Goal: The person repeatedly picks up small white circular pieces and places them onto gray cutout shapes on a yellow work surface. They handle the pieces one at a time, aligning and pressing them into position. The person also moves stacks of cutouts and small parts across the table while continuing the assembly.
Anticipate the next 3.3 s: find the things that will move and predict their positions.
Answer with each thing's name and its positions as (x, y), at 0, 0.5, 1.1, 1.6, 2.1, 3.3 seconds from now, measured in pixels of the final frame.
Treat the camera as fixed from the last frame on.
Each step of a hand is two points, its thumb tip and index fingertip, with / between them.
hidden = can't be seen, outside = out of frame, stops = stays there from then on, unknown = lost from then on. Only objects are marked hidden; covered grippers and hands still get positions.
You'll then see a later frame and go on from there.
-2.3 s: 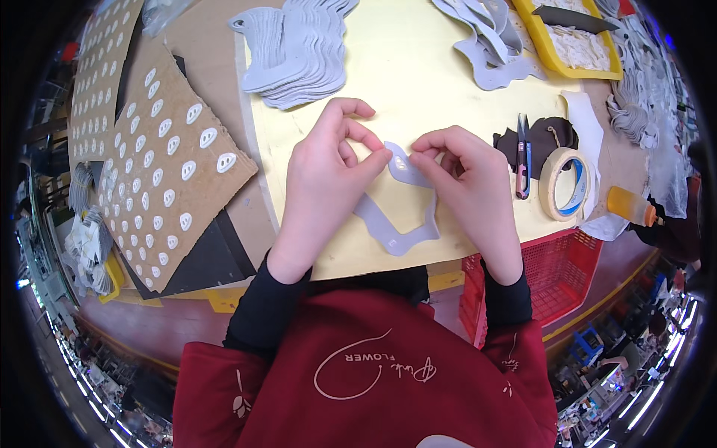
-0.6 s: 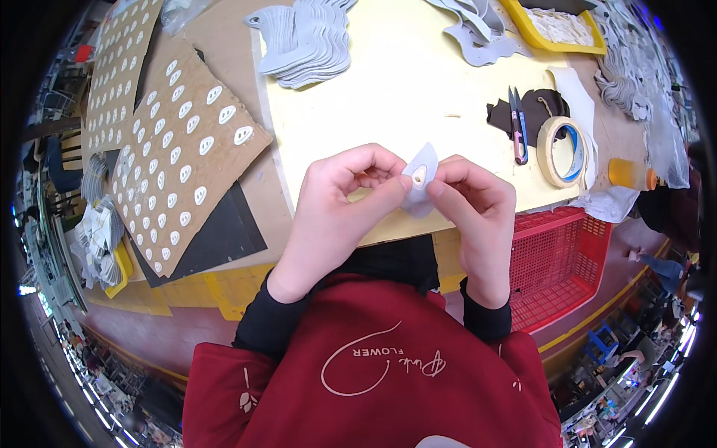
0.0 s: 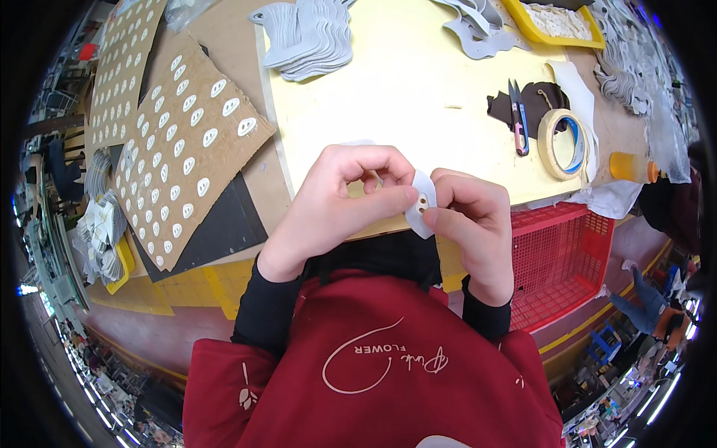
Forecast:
gray U-shaped cutout: (420, 206) (417, 210) (427, 205) (425, 193) (431, 190) (418, 194)
left hand: (411, 193)/(409, 193) (402, 204)/(406, 205) (418, 206)/(407, 208) (417, 190)/(411, 196) (426, 188)/(417, 197) (370, 193)/(379, 171)
right hand: (420, 216)/(438, 224) (416, 218)/(428, 226) (429, 193)/(431, 212) (427, 192)/(424, 209) (429, 195)/(426, 207) (478, 147)/(482, 146)

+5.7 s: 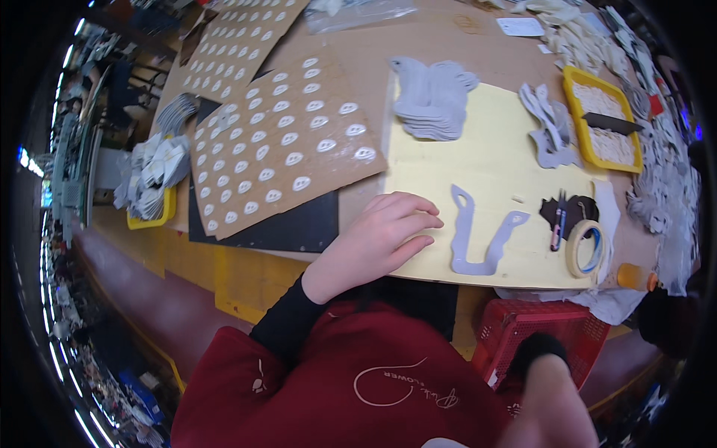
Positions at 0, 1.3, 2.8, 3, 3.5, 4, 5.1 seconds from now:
gray cutout with crossed arms: hidden (432, 170) (455, 162) stops
small stack of gray cutouts: (549, 123) (549, 123) (470, 194) (466, 183) (456, 184) (456, 170) (459, 170)
gray cutout with white inserts: hidden hidden (558, 154) (559, 142) (587, 158) (479, 170) hidden
gray cutout with white inserts: hidden hidden (517, 144) (517, 144) (517, 144) (517, 144) (559, 143)
left hand: (421, 232)/(428, 213) (424, 219)/(440, 209) (482, 153)/(511, 163) (492, 175)/(507, 174) (492, 206)/(501, 191) (448, 160)/(476, 156) (492, 190)/(499, 170)

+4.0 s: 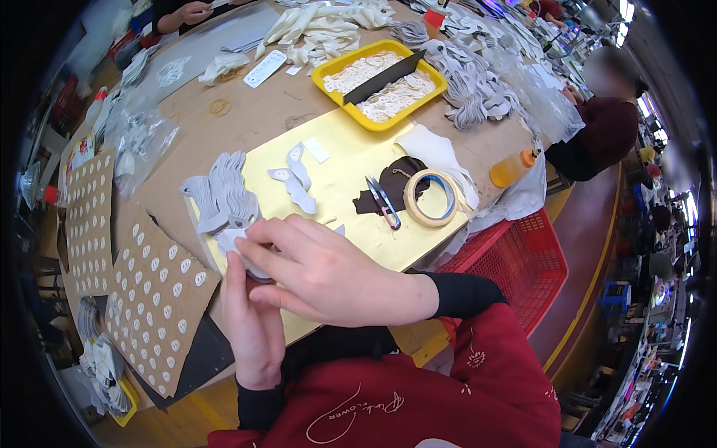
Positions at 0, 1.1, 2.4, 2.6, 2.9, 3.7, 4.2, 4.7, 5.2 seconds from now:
small stack of gray cutouts: (247, 252) (252, 248) (262, 235) (258, 243) (275, 245) (284, 231) (277, 200) (276, 108) (297, 133)
gray cutout with white inserts: (296, 181) (310, 158) (329, 184) (347, 168) (316, 171) hidden hidden hidden hidden
left hand: (226, 257)/(254, 229) (260, 256)/(274, 227) (242, 230)/(270, 204) (234, 235)/(267, 208) (237, 233)/(283, 208) (233, 237)/(296, 199) (299, 254)/(300, 207) (294, 297)/(296, 279) (328, 310)/(330, 294)
right hand: (260, 285)/(244, 240) (330, 149)/(310, 145) (369, 211)/(314, 143) (362, 186)/(336, 148) (337, 154)/(354, 152) (294, 239)/(282, 192) (291, 173)/(284, 166) (302, 113)/(300, 102) (336, 220)/(333, 213)

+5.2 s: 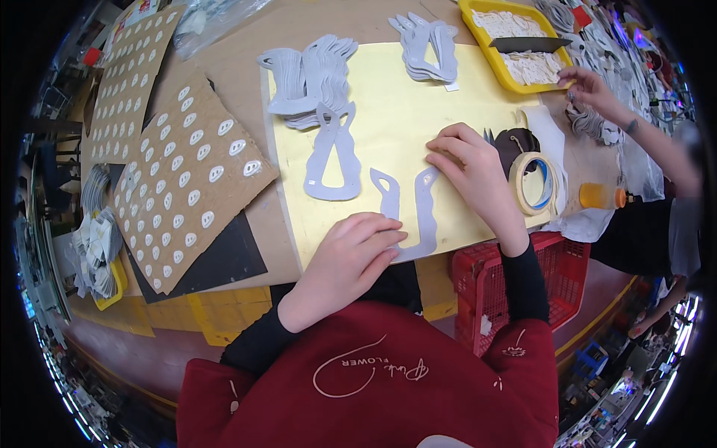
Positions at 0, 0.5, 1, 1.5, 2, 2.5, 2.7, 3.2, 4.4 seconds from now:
small white two-hole piece: hidden hidden hidden hidden (529, 115) (505, 109) (488, 118) (438, 136) (403, 203)
tiny cream-colored roll: (434, 154) (433, 151) (443, 152) (453, 153) stops
left hand: (390, 253)/(399, 236) (334, 207)/(338, 187) (335, 204)/(336, 194) (335, 211)/(337, 204) (334, 210)/(337, 202) (341, 210)/(342, 203) (343, 209)/(344, 201) (345, 208)/(347, 199) (375, 232)/(372, 217)
right hand: (434, 159)/(433, 149) (441, 158)/(442, 149) (459, 169)/(456, 158) (437, 184)/(436, 171) (521, 120)/(522, 106) (508, 112)/(507, 103) (494, 122)/(489, 107) (449, 141)/(439, 131) (412, 211)/(411, 208)

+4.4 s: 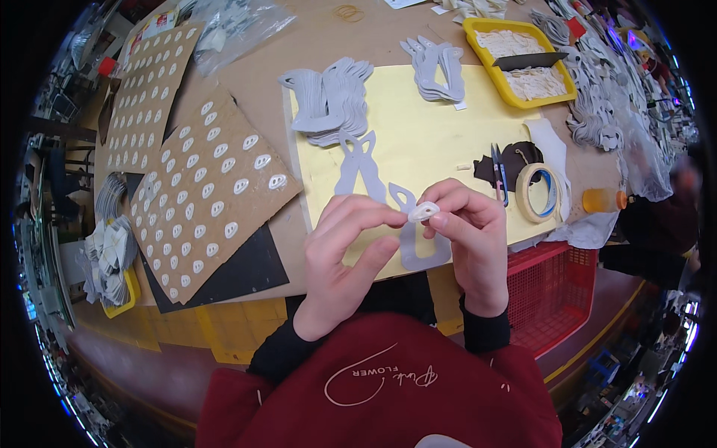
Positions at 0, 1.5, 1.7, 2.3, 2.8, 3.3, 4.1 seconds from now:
small white two-hole piece: (422, 212) (414, 233) (414, 233) (412, 234) (411, 231) (407, 239) (418, 243)
left hand: (397, 239)/(395, 225) (393, 236)/(397, 243) (392, 234)/(397, 245) (388, 233)/(398, 247) (390, 230)/(388, 239) (387, 232)/(384, 244) (403, 248)/(402, 254)
right hand: (431, 218)/(430, 216) (420, 247)/(416, 241) (421, 243)/(415, 240) (419, 246)/(414, 239) (415, 246)/(412, 235) (420, 247)/(412, 245) (430, 236)/(421, 241)

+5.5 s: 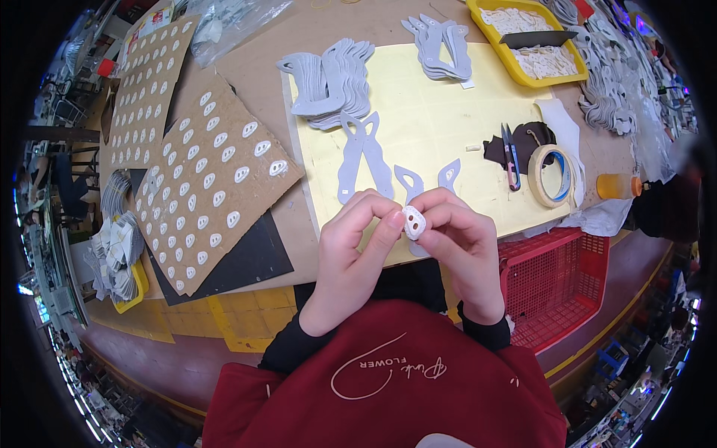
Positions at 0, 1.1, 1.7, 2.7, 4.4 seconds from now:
small white two-hole piece: (413, 222) (401, 200) (391, 217) (398, 211) (445, 134)
left hand: (400, 217)/(400, 224) (396, 207)/(391, 203) (389, 219)/(384, 209) (395, 217)/(390, 213) (383, 206)/(375, 207)
right hand: (415, 237)/(410, 234) (415, 212)/(416, 209) (402, 216)/(399, 216) (411, 214)/(409, 214) (452, 142)/(452, 128)

